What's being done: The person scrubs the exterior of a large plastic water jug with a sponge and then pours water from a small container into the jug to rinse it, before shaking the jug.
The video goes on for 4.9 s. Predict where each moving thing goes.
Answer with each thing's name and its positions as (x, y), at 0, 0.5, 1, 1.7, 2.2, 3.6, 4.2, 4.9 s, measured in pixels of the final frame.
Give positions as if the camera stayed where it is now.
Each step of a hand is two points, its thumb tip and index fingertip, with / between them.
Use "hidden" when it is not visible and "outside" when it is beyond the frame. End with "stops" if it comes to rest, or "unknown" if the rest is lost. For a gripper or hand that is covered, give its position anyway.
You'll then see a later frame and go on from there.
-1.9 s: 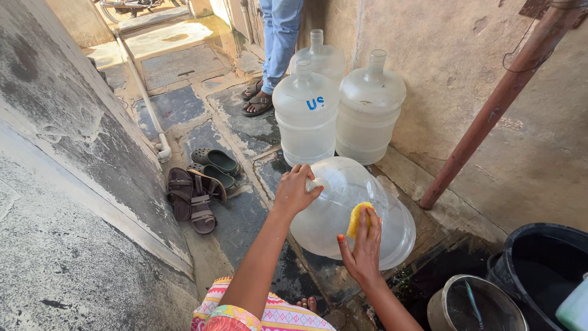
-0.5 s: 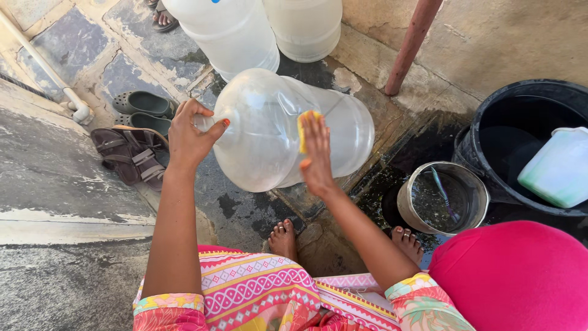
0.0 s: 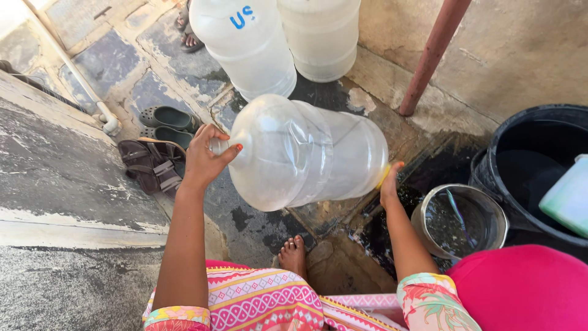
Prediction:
large clear plastic water jug: (305, 153) (303, 158) (299, 164) (296, 169) (292, 173) (309, 196) (298, 193) (287, 185)
yellow sponge: (384, 175) (387, 167) (309, 151) (319, 150) (293, 133) (312, 148) (310, 142) (323, 146)
left hand: (238, 148)/(223, 141) (233, 142)/(218, 140) (235, 138)/(219, 137) (241, 138)/(225, 136) (247, 141)/(232, 137) (302, 165)/(285, 154) (295, 187)/(278, 157) (276, 180)/(261, 153)
right hand: (403, 161)/(386, 161) (408, 155)/(382, 152) (312, 174)/(313, 134) (325, 163)/(325, 129) (290, 146)/(295, 114) (299, 199)/(298, 154) (301, 190)/(301, 143) (312, 188)/(315, 137)

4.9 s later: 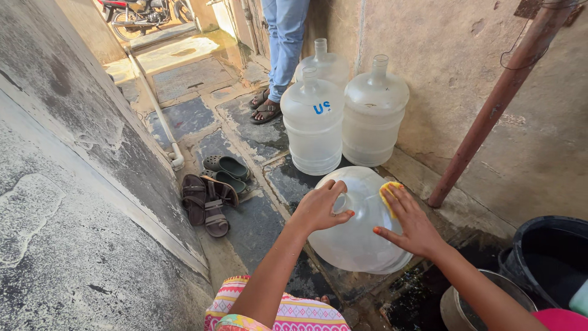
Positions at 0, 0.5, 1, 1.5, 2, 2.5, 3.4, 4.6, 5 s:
large clear plastic water jug: (358, 221) (366, 230) (369, 232) (360, 227) (358, 217) (351, 213) (358, 218) (363, 206) (355, 193)
yellow sponge: (390, 197) (400, 198) (400, 192) (396, 198) (397, 200) (385, 205) (349, 173) hidden (374, 200)
left hand: (352, 214)/(342, 192) (352, 228)/(353, 205) (353, 225)/(349, 201) (340, 214)/(337, 192) (340, 202)/(328, 182) (335, 198)/(321, 179) (351, 203)/(339, 183) (364, 186)/(345, 174) (339, 176)/(322, 164)
right hand: (375, 230)/(384, 189) (391, 210)/(394, 181) (398, 202)/(398, 181) (397, 207)/(394, 191) (393, 210)/(397, 189) (373, 233)/(384, 194) (348, 184)/(342, 176) (316, 246)/(314, 216) (364, 236)/(359, 206)

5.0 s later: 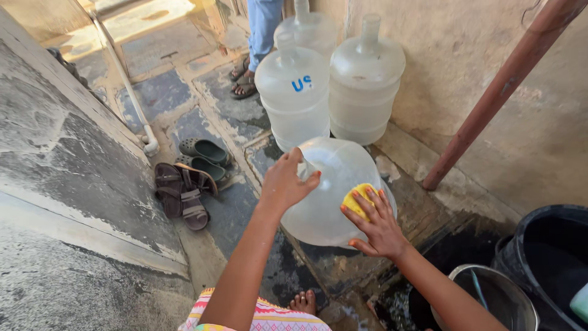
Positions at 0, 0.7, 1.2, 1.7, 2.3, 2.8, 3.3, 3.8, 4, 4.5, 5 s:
large clear plastic water jug: (336, 193) (344, 185) (345, 192) (341, 225) (347, 246) (364, 249) (348, 242) (339, 230) stops
yellow sponge: (359, 200) (405, 216) (412, 220) (373, 214) (381, 202) (353, 231) (389, 203) (361, 234) (360, 235) (346, 247) (339, 248)
left hand: (317, 174)/(298, 160) (290, 173)/(281, 164) (278, 167)/(267, 167) (288, 181)/(269, 179) (307, 195)/(288, 185) (345, 201)/(339, 187) (362, 227)/(350, 208) (348, 208)/(332, 197) (350, 207)/(332, 198) (347, 207)/(331, 197) (346, 209)/(331, 196)
right hand: (347, 242)/(342, 207) (412, 213)/(407, 210) (436, 214)/(421, 219) (379, 231)/(376, 207) (388, 197)/(378, 188) (326, 295)/(338, 235) (364, 246)/(376, 200) (336, 290)/(344, 237) (334, 292)/(344, 238) (329, 300)/(329, 250) (329, 299)/(324, 254)

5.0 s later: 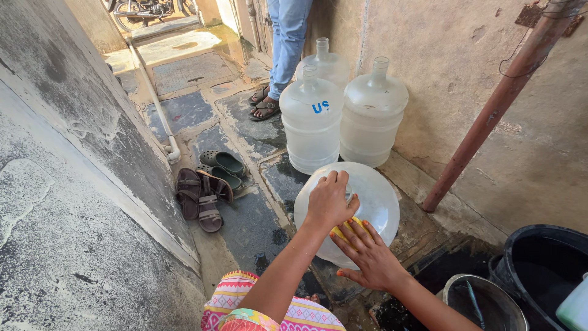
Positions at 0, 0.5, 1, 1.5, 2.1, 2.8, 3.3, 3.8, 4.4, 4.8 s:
large clear plastic water jug: (347, 214) (348, 217) (347, 223) (346, 221) (372, 230) (337, 217) (332, 206) (335, 203) (338, 202) (343, 212)
yellow sponge: (346, 229) (355, 224) (384, 199) (382, 203) (400, 194) (382, 211) (384, 219) (334, 234) (327, 245) (359, 167)
left hand: (354, 197)/(342, 185) (350, 202)/(343, 185) (336, 206)/(333, 190) (331, 194)/(321, 180) (365, 206)/(359, 191) (317, 191)/(306, 180) (306, 182)/(294, 173) (306, 178)/(294, 170) (328, 176)/(316, 167) (345, 181)/(336, 175)
right hand: (336, 272)/(334, 232) (354, 264)/(342, 231) (386, 221)/(382, 192) (374, 228)/(381, 194) (395, 224)/(391, 194) (389, 214)/(384, 204) (397, 213)/(382, 206) (323, 273)/(320, 236) (317, 279)/(315, 243) (359, 177)/(352, 166)

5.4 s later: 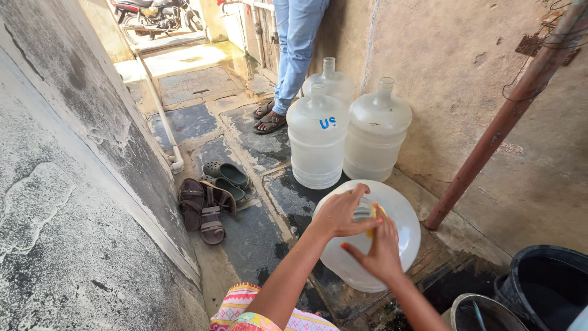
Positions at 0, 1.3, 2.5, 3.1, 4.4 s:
large clear plastic water jug: (367, 234) (400, 253) (361, 246) (376, 243) (377, 246)
yellow sponge: (376, 219) (410, 245) (377, 256) (392, 251) (401, 254)
left hand: (377, 221)/(363, 191) (407, 265)/(404, 225) (367, 269)/(386, 238) (394, 258)/(401, 228) (395, 264)/(398, 228)
right hand: (343, 244)/(376, 205) (399, 258)/(408, 253) (381, 270)/(378, 262) (388, 258)/(399, 257) (395, 267)/(401, 261)

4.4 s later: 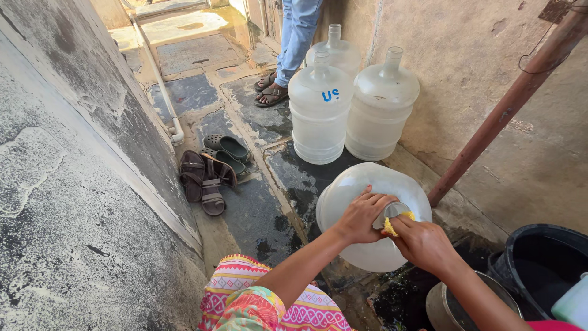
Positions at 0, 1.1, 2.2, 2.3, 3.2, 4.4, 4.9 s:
yellow sponge: (397, 223) (396, 229) (395, 221) (396, 221) (396, 222) (425, 201) (401, 202)
left hand: (391, 234)/(396, 198) (386, 241)/(398, 210) (395, 230)/(395, 197) (394, 231)/(397, 199) (395, 233)/(393, 198) (394, 222)/(395, 189) (385, 213)/(379, 178)
right hand: (391, 236)/(397, 230) (392, 245)/(392, 234) (388, 234)/(394, 228) (390, 234)/(393, 226) (389, 237)/(392, 226) (423, 215)/(415, 199) (376, 237)/(394, 201)

